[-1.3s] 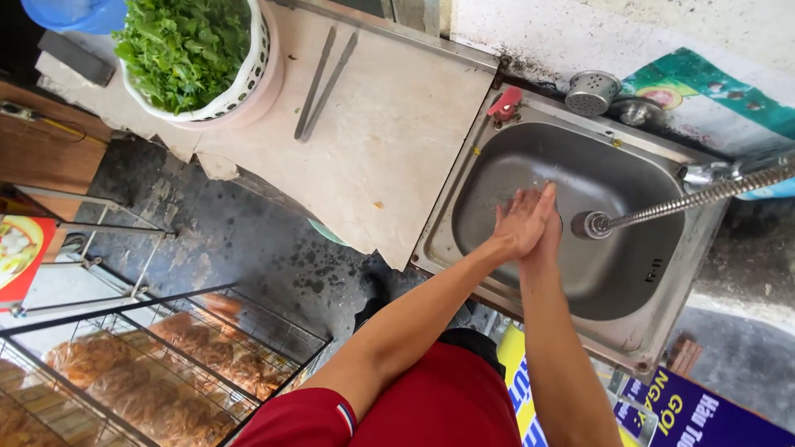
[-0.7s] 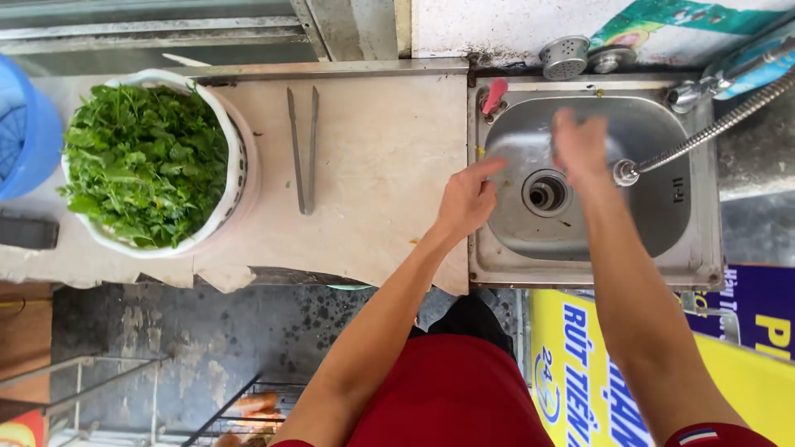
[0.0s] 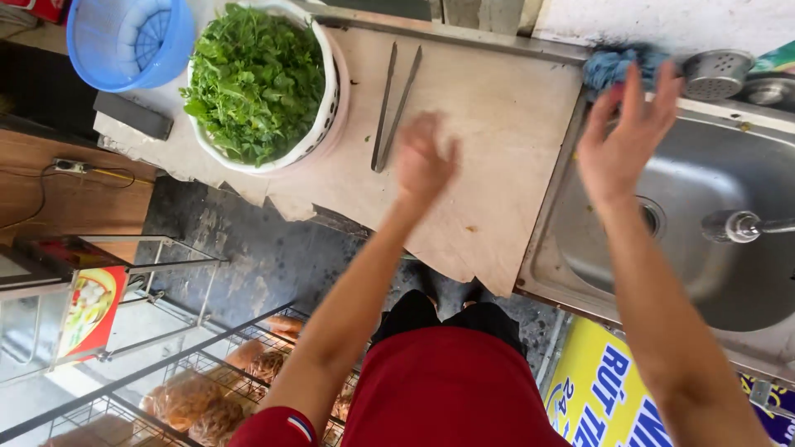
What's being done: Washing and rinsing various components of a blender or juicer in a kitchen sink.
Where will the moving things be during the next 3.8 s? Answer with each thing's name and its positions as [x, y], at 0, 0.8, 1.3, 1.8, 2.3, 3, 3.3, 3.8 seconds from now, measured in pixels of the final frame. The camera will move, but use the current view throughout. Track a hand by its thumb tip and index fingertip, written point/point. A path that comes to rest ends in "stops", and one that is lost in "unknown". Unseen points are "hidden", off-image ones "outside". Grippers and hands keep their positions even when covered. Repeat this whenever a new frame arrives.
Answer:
metal tongs: [395, 107] [382, 130] [361, 112] [413, 148] [476, 144] stops
left hand: [459, 146]/[444, 119] [386, 154]/[385, 115] [368, 129]/[373, 94] [409, 172]/[409, 135] [477, 170]/[469, 133] [588, 191]/[587, 170] [613, 228]/[607, 182] [641, 225]/[628, 224]
right hand: [590, 106]/[615, 75] [578, 248]/[597, 236] [369, 216]/[376, 185] [636, 242]/[659, 242] [631, 269]/[644, 253] [737, 259]/[766, 236] [774, 225]/outside [751, 203]/[741, 186]

